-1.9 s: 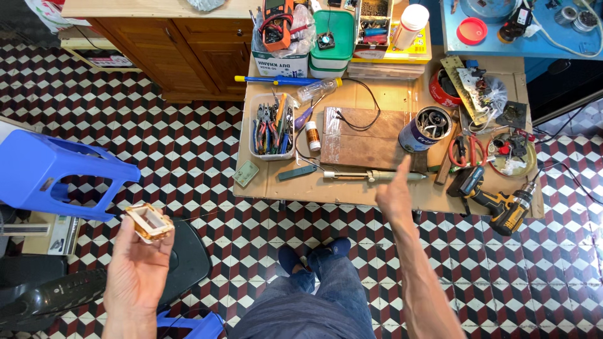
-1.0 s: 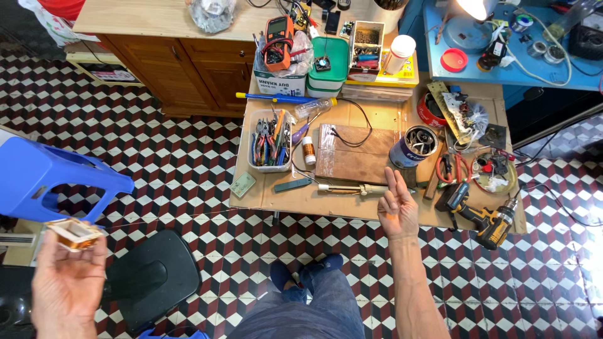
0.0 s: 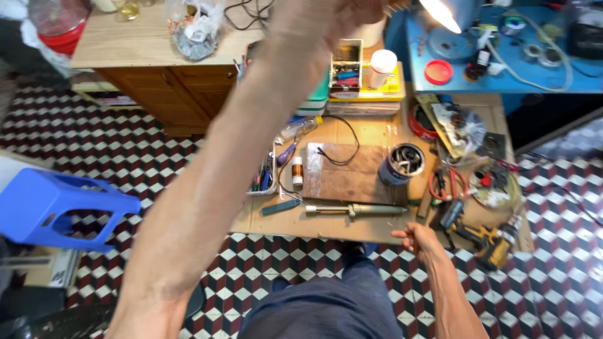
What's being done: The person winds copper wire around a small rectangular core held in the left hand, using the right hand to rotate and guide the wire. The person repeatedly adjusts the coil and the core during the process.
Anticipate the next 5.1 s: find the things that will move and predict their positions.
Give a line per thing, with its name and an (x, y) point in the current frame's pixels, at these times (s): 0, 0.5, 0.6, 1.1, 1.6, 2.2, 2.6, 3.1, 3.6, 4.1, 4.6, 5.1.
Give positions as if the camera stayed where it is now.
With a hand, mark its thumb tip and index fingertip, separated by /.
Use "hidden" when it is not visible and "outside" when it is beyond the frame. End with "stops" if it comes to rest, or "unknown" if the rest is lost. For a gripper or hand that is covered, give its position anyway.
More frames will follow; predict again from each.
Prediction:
rectangular core wound with copper wire: (398, 5) (429, 49) (425, 49) (414, 56) (338, 51) (328, 69) (336, 80) (341, 87) (354, 85) (368, 91) (369, 101) (371, 100)
left hand: outside (436, 29)/(423, 33) (431, 31)/(419, 39) (415, 38)/(407, 51) (334, 38)/(330, 48) (324, 58)/(322, 66) (329, 66)/(331, 76) (335, 72)/(337, 82) (350, 75)/(350, 83) (368, 84)/(368, 85) (370, 97)/(366, 94) (372, 95)/(367, 93)
right hand: (408, 229)/(405, 230) (407, 225)/(399, 220) (409, 224)/(401, 220) (420, 195)/(417, 199) (389, 152)/(385, 156) (358, 63)/(350, 66) (356, 90)/(354, 95) (366, 87)/(364, 91) (373, 83)/(370, 89) (376, 68)/(378, 68) (376, 74)/(378, 74) (377, 73)/(379, 75)

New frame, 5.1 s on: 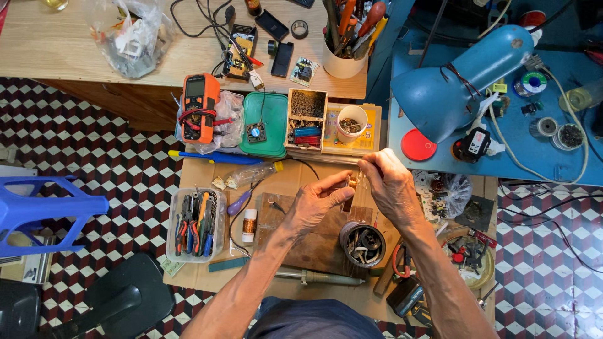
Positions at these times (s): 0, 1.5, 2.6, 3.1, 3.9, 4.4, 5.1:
rectangular core wound with copper wire: (350, 192) (333, 177) (343, 175) (347, 181) (348, 199) (332, 190) (342, 189)
left hand: (349, 193)/(350, 172) (318, 173)/(330, 172) (338, 169)/(332, 161) (348, 176)/(342, 161) (350, 185)/(351, 180) (323, 178)/(329, 176) (337, 182)/(338, 173)
right hand: (362, 163)/(366, 163) (352, 182)/(351, 185) (363, 185)/(365, 188) (355, 188)/(364, 188) (360, 178)/(367, 176) (361, 196)/(367, 195) (354, 180)/(362, 179)

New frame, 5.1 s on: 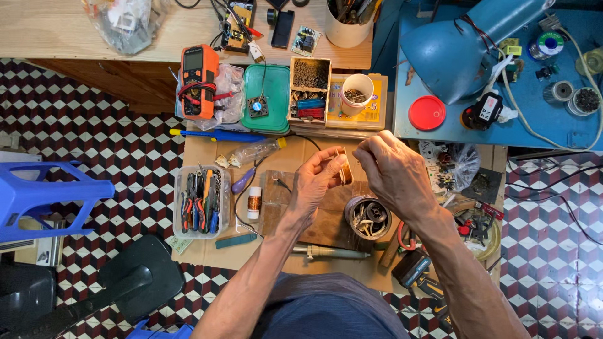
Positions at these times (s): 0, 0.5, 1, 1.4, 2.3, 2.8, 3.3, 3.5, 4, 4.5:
rectangular core wound with copper wire: (344, 167) (344, 176) (346, 179) (350, 182) (355, 188) (344, 167) (354, 161) (355, 157) (357, 149) (356, 143)
left hand: (339, 159)/(339, 150) (344, 168)/(345, 156) (346, 172)/(350, 158) (349, 177)/(352, 163) (344, 187)/(348, 165) (331, 161)/(335, 152) (346, 157)/(340, 148) (348, 152)/(341, 147) (356, 150)/(355, 144) (352, 144)/(351, 132)
right hand: (357, 156)/(365, 154) (350, 154)/(357, 153) (352, 155)/(359, 154) (355, 157)/(361, 156) (360, 171)/(361, 171) (361, 183)/(355, 176) (374, 173)/(367, 174) (374, 164)/(367, 170) (377, 159)/(368, 162) (374, 165)/(369, 168)

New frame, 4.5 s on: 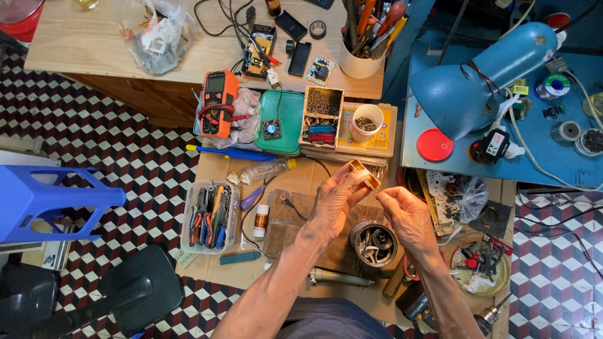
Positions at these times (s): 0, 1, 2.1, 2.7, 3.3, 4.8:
rectangular core wound with copper wire: (365, 174) (360, 170) (352, 174) (363, 204) (365, 204) (355, 186)
left hand: (361, 176)/(360, 163) (357, 171)/(359, 162) (352, 174)/(350, 163) (362, 213)/(361, 184) (363, 212)/(363, 187) (354, 189)/(349, 168)
right hand: (382, 196)/(377, 199) (380, 198)/(376, 201) (379, 200)/(374, 204) (373, 176)/(376, 174) (373, 175)/(378, 175) (372, 204)/(371, 205)

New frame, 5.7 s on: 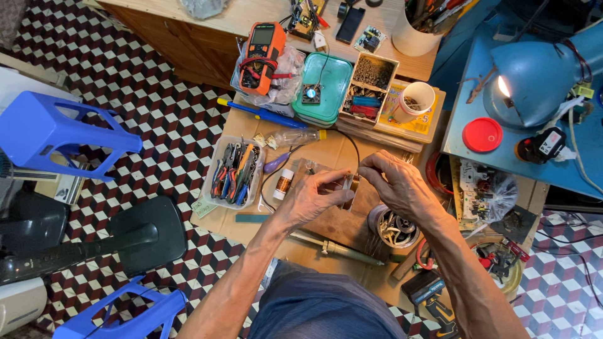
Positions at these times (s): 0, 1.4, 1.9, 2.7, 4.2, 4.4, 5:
rectangular core wound with copper wire: (348, 190) (197, 154) (185, 141) (289, 109) (421, 131) (423, 132) (399, 159)
small white spool of copper wire: (284, 184) (284, 184) (284, 184) (380, 173) (465, 139) stops
left hand: (350, 196)/(349, 173) (181, 152)/(196, 137) (166, 141)/(190, 118) (264, 99)/(301, 76) (412, 121)/(415, 123) (416, 121)/(418, 121) (404, 161)/(398, 139)
right hand: (363, 172)/(366, 168) (263, 198)/(263, 193) (273, 212)/(283, 173) (362, 171)/(393, 168) (436, 163)/(431, 165) (439, 162)/(433, 165) (433, 157)/(427, 161)

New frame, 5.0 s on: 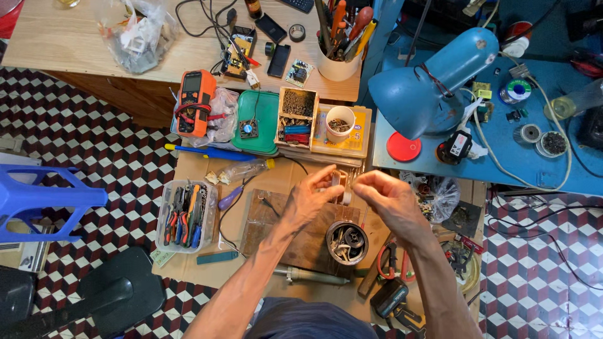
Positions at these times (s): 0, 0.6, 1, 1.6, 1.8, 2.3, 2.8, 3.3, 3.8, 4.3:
rectangular core wound with copper wire: (337, 186) (341, 209) (341, 208) (333, 185) (333, 185) (337, 202) (330, 184) (332, 189) (336, 206) (331, 192)
left hand: (340, 189)/(335, 167) (339, 216)/(339, 192) (335, 210)/(340, 190) (328, 183)/(328, 171) (331, 186)/(328, 170) (336, 206)/(333, 182) (322, 181)/(325, 169) (332, 191)/(325, 172) (335, 210)/(331, 187) (327, 192)/(329, 175)
right hand: (359, 185)/(356, 189) (352, 166)/(351, 168) (345, 182)/(343, 185) (346, 210)/(344, 210) (348, 207)/(347, 206) (343, 176)/(345, 175) (342, 209)/(339, 208) (345, 206)/(344, 203) (343, 178)/(345, 178) (339, 198)/(337, 199)

